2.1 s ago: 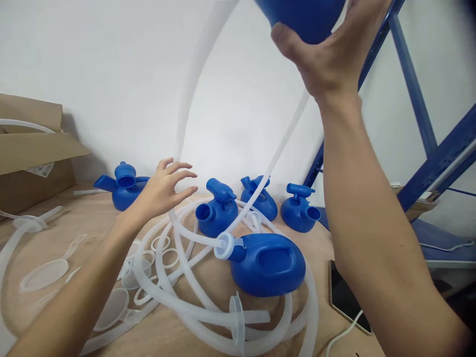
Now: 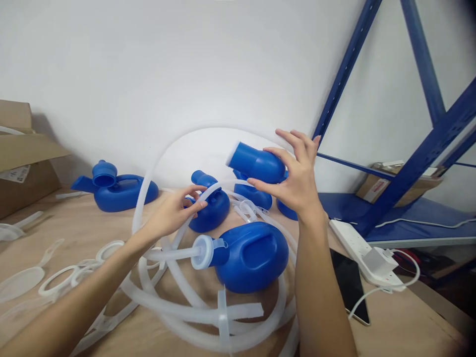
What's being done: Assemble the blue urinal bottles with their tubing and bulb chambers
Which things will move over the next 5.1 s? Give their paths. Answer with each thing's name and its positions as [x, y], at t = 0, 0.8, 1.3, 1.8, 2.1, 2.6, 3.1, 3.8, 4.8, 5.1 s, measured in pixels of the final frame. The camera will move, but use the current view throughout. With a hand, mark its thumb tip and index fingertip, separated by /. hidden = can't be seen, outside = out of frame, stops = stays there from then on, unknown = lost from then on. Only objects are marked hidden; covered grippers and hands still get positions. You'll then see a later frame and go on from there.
blue bulb chamber: [257, 164] [200, 210] [208, 191] [198, 185] [180, 150] [158, 157] [140, 161] [152, 164] [190, 189] [186, 182]
translucent corrugated tube with cap: [219, 125] [290, 178] [292, 177] [292, 171] [295, 171] [298, 168] [300, 168] [301, 170] [304, 161] [302, 165]
left hand: [210, 201]/[208, 191] [189, 173]/[202, 175] [203, 200]/[201, 176] [188, 176]/[188, 175] [164, 162]/[167, 160] [136, 153]/[132, 159] [125, 147]/[113, 159] [143, 158]/[133, 153] [180, 201]/[190, 209] [185, 196]/[188, 186]
right hand: [247, 180]/[260, 154] [203, 226]/[195, 198] [209, 201]/[209, 186] [224, 194]/[220, 192] [226, 183]/[222, 182] [228, 181]/[219, 174] [236, 180]/[226, 172] [236, 182]/[220, 169] [230, 167]/[242, 200] [240, 155]/[234, 185]

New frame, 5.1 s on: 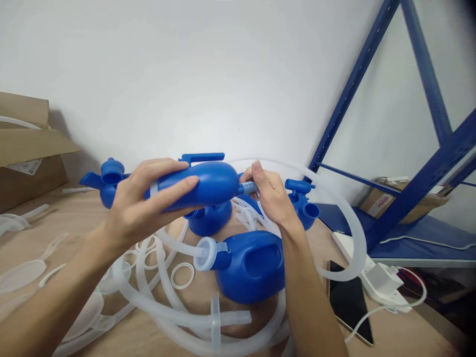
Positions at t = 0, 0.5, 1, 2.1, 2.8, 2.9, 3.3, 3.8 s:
blue bulb chamber: [197, 185] [194, 182] [189, 182] [183, 180] [173, 184] [171, 184] [172, 189] [205, 198]
translucent corrugated tube with cap: [312, 176] [318, 177] [322, 177] [334, 188] [320, 179] [322, 178] [335, 183] [348, 185]
left hand: [194, 198]/[200, 189] [198, 199]/[192, 166] [189, 201]/[186, 167] [183, 194]/[178, 164] [168, 194]/[171, 168] [169, 194]/[170, 168] [167, 200]/[169, 173] unknown
right hand: [251, 162]/[242, 191] [242, 190]/[247, 176] [233, 195]/[233, 174] [239, 188]/[235, 174] [224, 191]/[217, 182] [221, 190]/[214, 179] [223, 192]/[214, 190] [215, 217]/[211, 179]

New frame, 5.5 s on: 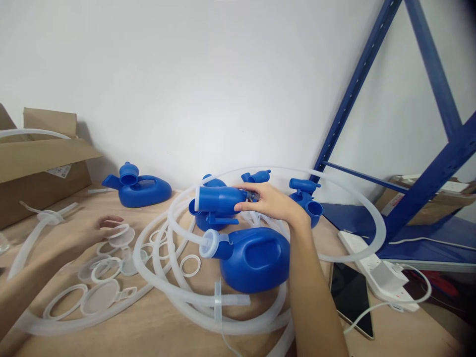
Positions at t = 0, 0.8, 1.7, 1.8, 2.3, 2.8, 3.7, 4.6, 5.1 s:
blue bulb chamber: [222, 199] [223, 196] [213, 191] [210, 190] [207, 193] [209, 194] [237, 163] [231, 166] [229, 160]
translucent corrugated tube with cap: [327, 178] [333, 178] [325, 176] [322, 175] [304, 168] [297, 164] [323, 180] [320, 175] [324, 175]
translucent lid with strap: [121, 236] [116, 222] [179, 180] [178, 187] [176, 183] [179, 184] [217, 146] [210, 149] [208, 142]
left hand: [127, 221]/[124, 222] [125, 212]/[120, 209] [198, 167]/[199, 161] [194, 167]/[199, 159] [183, 181]/[201, 158] [194, 193]/[207, 157] [203, 174]/[200, 174] [206, 179]/[206, 177] [210, 179]/[204, 172]
right hand: [233, 207]/[228, 189] [233, 205]/[230, 187] [226, 196]/[223, 181] [224, 195]/[221, 179] [214, 196]/[212, 181] [217, 194]/[210, 184] [248, 164]/[245, 164] [249, 165]/[239, 169] [251, 161]/[238, 160]

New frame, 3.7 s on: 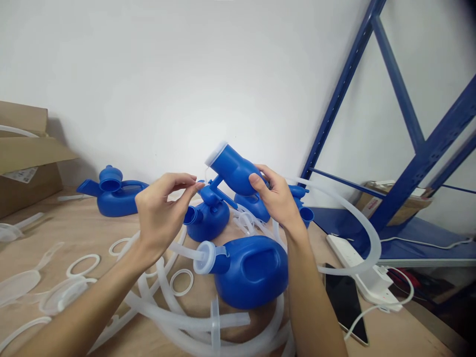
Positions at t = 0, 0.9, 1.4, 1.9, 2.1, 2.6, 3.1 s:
blue bulb chamber: [235, 171] [229, 174] [229, 168] [223, 167] [220, 165] [208, 185] [69, 96]
translucent corrugated tube with cap: [324, 189] [320, 185] [325, 185] [326, 185] [329, 183] [332, 183] [234, 133]
translucent lid with strap: [216, 153] [209, 155] [207, 149] [199, 146] [195, 145] [177, 181] [45, 137]
left hand: [200, 182]/[197, 183] [204, 188]/[204, 186] [209, 188]/[202, 180] [198, 185]/[196, 185] [197, 184]/[193, 183] [194, 196]/[178, 166] [72, 111]/[56, 109]
right hand: [248, 172]/[242, 171] [250, 173]/[237, 176] [253, 170]/[236, 167] [249, 175]/[235, 162] [247, 176]/[238, 160] [226, 205]/[225, 167] [239, 241]/[228, 200]

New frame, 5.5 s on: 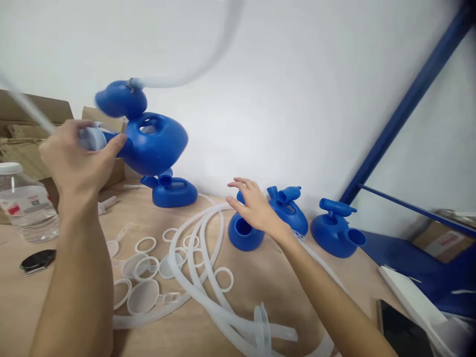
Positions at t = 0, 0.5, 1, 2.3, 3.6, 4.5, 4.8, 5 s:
blue urinal bottle: [152, 144] [117, 173] [137, 193] [184, 200] stops
blue bulb chamber: [122, 100] [95, 142] [135, 163] [183, 175] stops
translucent corrugated tube with cap: [227, 40] [207, 101] [135, 152] [239, 171] stops
translucent lid with strap: [99, 101] [77, 143] hidden hidden hidden hidden hidden hidden
blue urinal bottle with bulb chamber: [174, 192] [172, 192] [195, 166] [309, 294] [307, 306] [290, 293] stops
white plastic ring: [171, 235] [171, 235] [171, 235] [196, 216] [251, 270] [243, 254] stops
left hand: [126, 138]/[98, 124] [111, 163]/[84, 160] [148, 181]/[136, 175] [202, 226]/[192, 220] [266, 276]/[268, 260] [211, 234]/[204, 245] [195, 257]/[198, 254] [198, 260]/[198, 257]
right hand: [227, 197]/[226, 186] [171, 187]/[173, 178] [201, 156]/[207, 149] [302, 270]/[290, 229] [297, 279]/[285, 268] [280, 296]/[283, 245] [276, 292]/[281, 253] [274, 295]/[280, 254]

